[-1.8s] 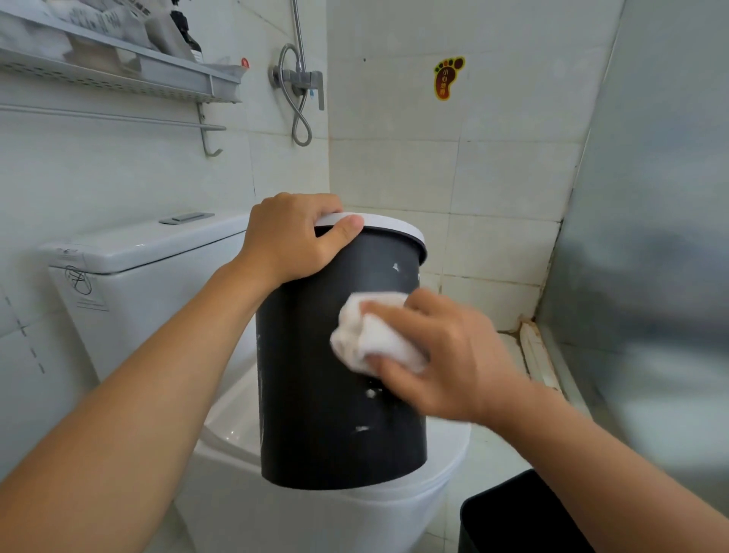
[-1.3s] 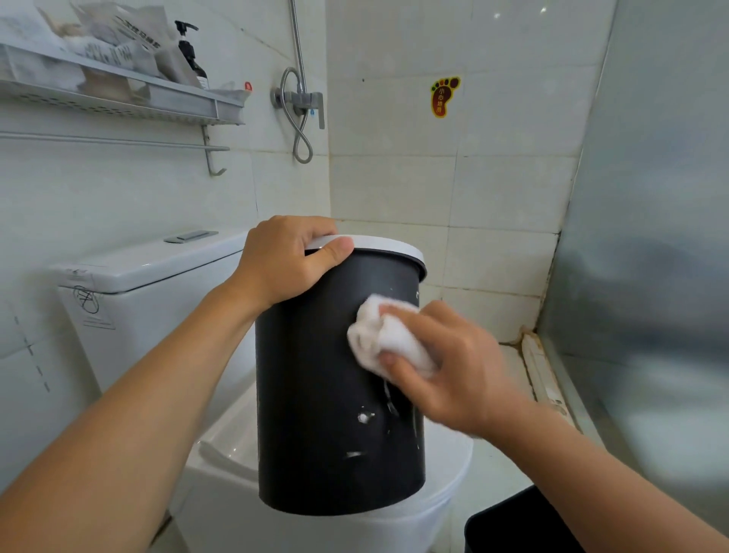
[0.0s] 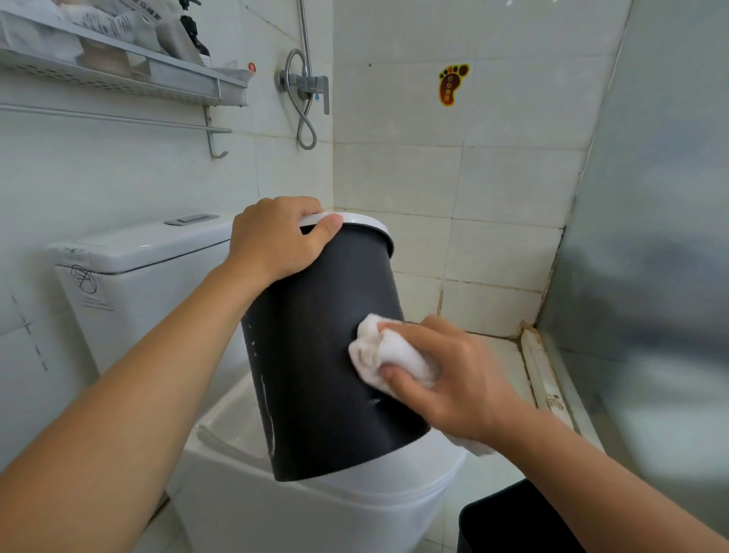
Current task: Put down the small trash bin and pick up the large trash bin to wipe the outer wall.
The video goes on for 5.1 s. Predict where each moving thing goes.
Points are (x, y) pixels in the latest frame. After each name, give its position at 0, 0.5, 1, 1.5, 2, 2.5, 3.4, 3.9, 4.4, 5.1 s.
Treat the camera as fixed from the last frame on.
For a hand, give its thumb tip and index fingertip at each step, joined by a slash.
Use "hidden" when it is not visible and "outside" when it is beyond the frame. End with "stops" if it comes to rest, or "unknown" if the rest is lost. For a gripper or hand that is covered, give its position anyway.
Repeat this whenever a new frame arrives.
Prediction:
round black trash bin with white rim: (330, 345) (321, 345) (318, 346) (313, 347) (332, 352) (325, 353) (362, 358) stops
white cloth: (388, 356) (397, 381) (385, 390) (391, 384) (405, 340) (395, 362) (413, 338) (388, 352) (392, 308) (386, 308)
left hand: (335, 213)/(310, 232) (327, 209)/(303, 232) (324, 210)/(296, 236) (316, 209)/(289, 236) (340, 216)/(310, 239) (323, 213)/(286, 240) (316, 221)/(294, 252) (376, 216)/(345, 240) (374, 214)/(327, 238) (366, 209)/(318, 238)
right hand: (388, 368)/(379, 324) (402, 393)/(388, 350) (391, 408)/(378, 369) (393, 402)/(382, 363) (400, 348)/(396, 315) (396, 379)/(392, 328) (410, 355)/(410, 308) (384, 372)/(385, 324) (394, 322)/(388, 297) (392, 313)/(381, 295)

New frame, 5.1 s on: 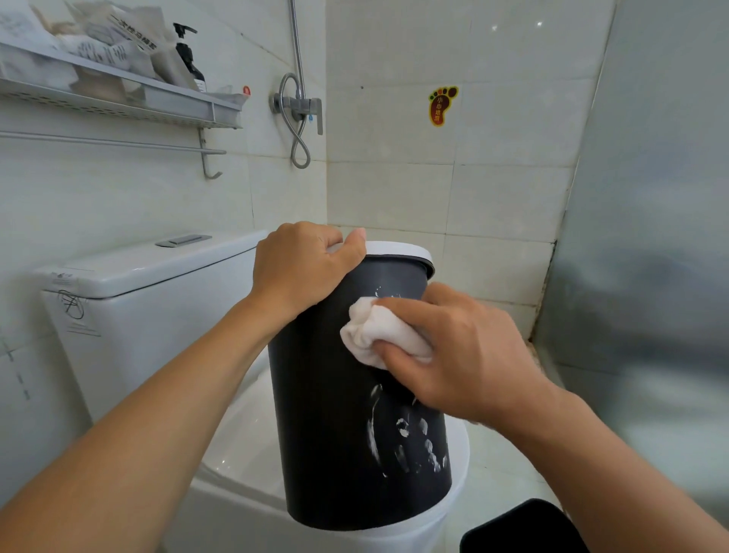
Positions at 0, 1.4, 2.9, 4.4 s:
round black trash bin with white rim: (357, 385) (365, 392) (353, 382) (354, 366)
white cloth: (380, 333) (418, 301) (393, 357) (389, 433)
left hand: (359, 232)/(311, 261) (391, 238)/(322, 259) (365, 233)/(303, 255) (370, 229)/(317, 256)
right hand: (386, 338)/(375, 319) (410, 308)/(416, 276) (384, 373)/(384, 326) (385, 465)/(370, 409)

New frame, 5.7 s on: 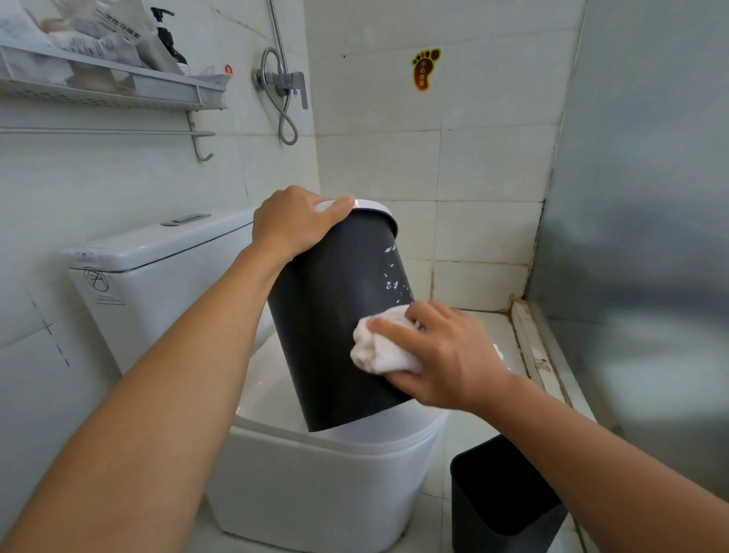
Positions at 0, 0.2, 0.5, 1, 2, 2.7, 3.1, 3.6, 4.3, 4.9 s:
round black trash bin with white rim: (345, 314) (345, 315) (332, 310) (329, 312) (358, 320) (354, 318) (352, 319) (337, 314) stops
white cloth: (384, 343) (382, 294) (378, 344) (381, 337) (396, 308) (389, 335) (392, 279) (366, 268) (348, 283) (337, 298)
left hand: (349, 195)/(304, 218) (349, 196)/(303, 220) (328, 195)/(298, 225) (318, 198)/(290, 222) (366, 202)/(314, 214) (378, 202)/(358, 208) (375, 205)/(356, 211) (349, 195)/(312, 219) (348, 202)/(299, 218) (347, 201)/(298, 218)
right hand: (383, 363)/(377, 322) (376, 308)/(379, 275) (379, 366)/(371, 327) (378, 355)/(379, 325) (396, 327)/(389, 288) (388, 350)/(384, 310) (399, 290)/(400, 248) (364, 274)/(369, 233) (343, 286)/(343, 255) (327, 315)/(334, 279)

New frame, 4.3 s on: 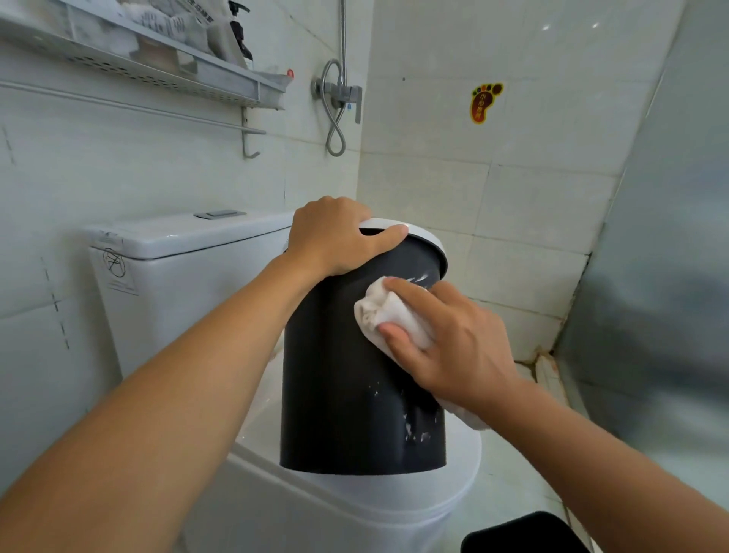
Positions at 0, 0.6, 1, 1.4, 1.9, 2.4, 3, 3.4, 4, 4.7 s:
round black trash bin with white rim: (363, 350) (362, 350) (367, 353) (365, 355) (355, 352) (357, 355) (353, 360) (347, 362) (350, 363) (347, 350)
white cloth: (391, 319) (377, 335) (385, 325) (377, 378) (372, 418) (367, 391) (370, 366) (404, 306) (425, 302) (389, 355)
left hand: (402, 224)/(344, 233) (401, 223)/(343, 234) (413, 228)/(353, 232) (409, 229)/(349, 232) (387, 225)/(329, 235) (395, 227)/(337, 237) (387, 231)/(326, 233) (379, 230)/(317, 234) (378, 230)/(317, 236) (372, 225)/(314, 234)
right hand: (385, 322)/(388, 284) (364, 356)/(375, 311) (374, 335)/(384, 298) (369, 400)/(368, 345) (362, 446)/(357, 387) (356, 413)/(356, 361) (363, 379)/(366, 333) (388, 300)/(396, 276) (413, 281)/(424, 293) (372, 374)/(383, 324)

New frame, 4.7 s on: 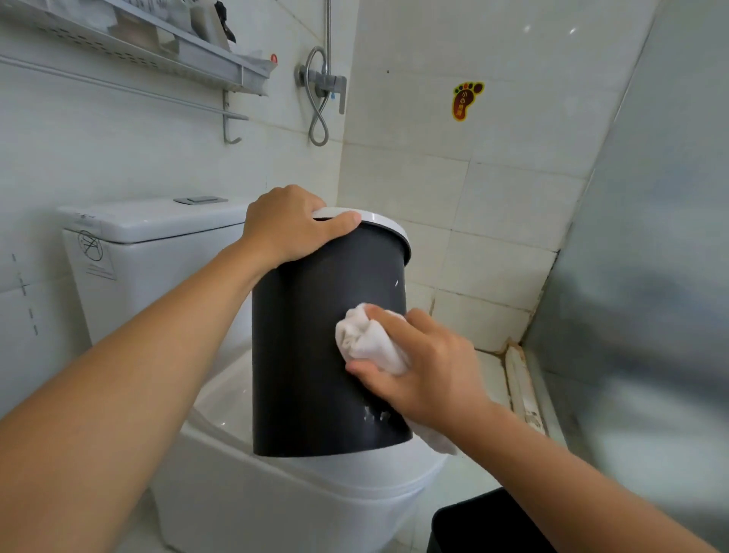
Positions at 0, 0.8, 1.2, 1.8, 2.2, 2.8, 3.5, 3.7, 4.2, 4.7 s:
round black trash bin with white rim: (330, 336) (318, 327) (314, 328) (312, 329) (314, 330) (333, 339) (323, 347) (325, 350) (318, 349) (319, 351)
white cloth: (371, 340) (417, 368) (406, 366) (390, 380) (400, 371) (404, 331) (422, 321) (417, 320) (403, 332) (403, 316)
left hand: (357, 216)/(300, 223) (326, 208)/(276, 226) (320, 207)/(268, 230) (320, 206)/(271, 232) (323, 207)/(272, 231) (353, 216)/(295, 225) (374, 206)/(349, 219) (377, 210)/(353, 224) (365, 207)/(342, 225) (364, 205)/(339, 224)
right hand: (355, 357)/(366, 311) (403, 365)/(407, 348) (393, 365)/(398, 347) (376, 388)/(379, 357) (386, 377)/(389, 347) (386, 332)/(395, 301) (405, 293)/(416, 302) (415, 261)/(419, 276) (386, 293)/(402, 290) (377, 291)/(428, 279)

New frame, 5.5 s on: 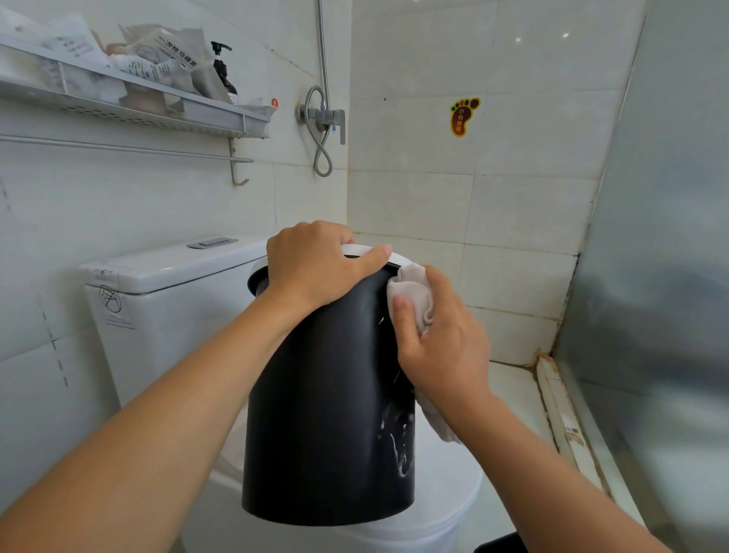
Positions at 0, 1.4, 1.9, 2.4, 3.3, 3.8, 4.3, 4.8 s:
round black trash bin with white rim: (331, 388) (323, 392) (317, 387) (312, 382) (309, 372) (312, 367) (303, 361) (291, 360)
white cloth: (412, 308) (395, 302) (384, 296) (378, 307) (361, 320) (359, 357) (351, 390) (340, 422)
left hand: (384, 241)/(329, 259) (363, 248)/(306, 265) (359, 257)/(295, 260) (346, 253)/(281, 259) (340, 248)/(278, 257) (344, 247)/(282, 251) (323, 244)/(263, 252) (297, 241)/(240, 259)
right hand: (400, 297)/(419, 270) (377, 313)/(391, 283) (367, 305)/(382, 279) (361, 319)/(373, 293) (346, 334)/(356, 310) (346, 376)/(354, 346) (341, 406)/(344, 371) (328, 435)/(331, 398)

